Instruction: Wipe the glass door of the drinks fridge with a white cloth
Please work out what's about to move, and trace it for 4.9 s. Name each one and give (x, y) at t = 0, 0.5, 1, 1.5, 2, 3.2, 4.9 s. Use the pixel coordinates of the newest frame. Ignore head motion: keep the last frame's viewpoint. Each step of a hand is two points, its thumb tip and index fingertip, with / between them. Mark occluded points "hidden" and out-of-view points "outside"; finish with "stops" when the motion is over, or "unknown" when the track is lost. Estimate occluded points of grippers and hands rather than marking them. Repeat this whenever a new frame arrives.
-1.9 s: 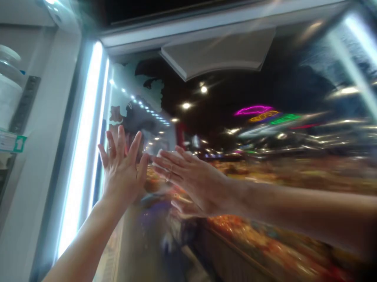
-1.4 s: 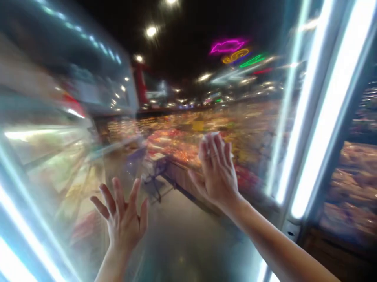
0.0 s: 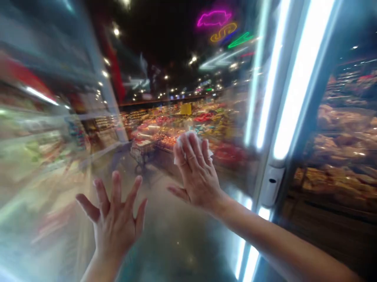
white cloth: (192, 150) (170, 258) (201, 231) (226, 236) (205, 232) (111, 278) (232, 256)
left hand: (143, 202)/(139, 181) (147, 253)/(145, 252) (174, 260)/(177, 266) (208, 245)/(215, 242) (178, 262)/(180, 264) outside (179, 274)/(184, 275)
right hand: (167, 204)/(176, 167) (169, 275)/(150, 253) (193, 259)/(189, 244) (212, 244)/(220, 228) (192, 269)/(191, 246) outside/(91, 279) (213, 269)/(228, 260)

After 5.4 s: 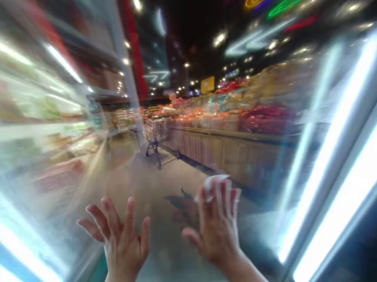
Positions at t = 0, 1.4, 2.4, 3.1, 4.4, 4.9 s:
white cloth: (218, 191) (103, 208) outside outside (320, 146) (273, 193)
left hand: (143, 218)/(131, 202) (96, 217)/(57, 213) (40, 178)/outside outside unknown
right hand: (186, 224)/(208, 188) (94, 241)/(74, 207) (35, 170)/outside (13, 89)/outside (259, 193)/(307, 156) (229, 211)/(265, 184)

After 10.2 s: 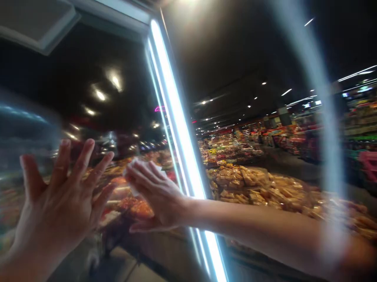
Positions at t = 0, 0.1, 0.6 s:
white cloth: (143, 175) (145, 137) (95, 140)
right hand: (131, 197)/(134, 149) (125, 178)/(132, 136) (55, 182)/(65, 128)

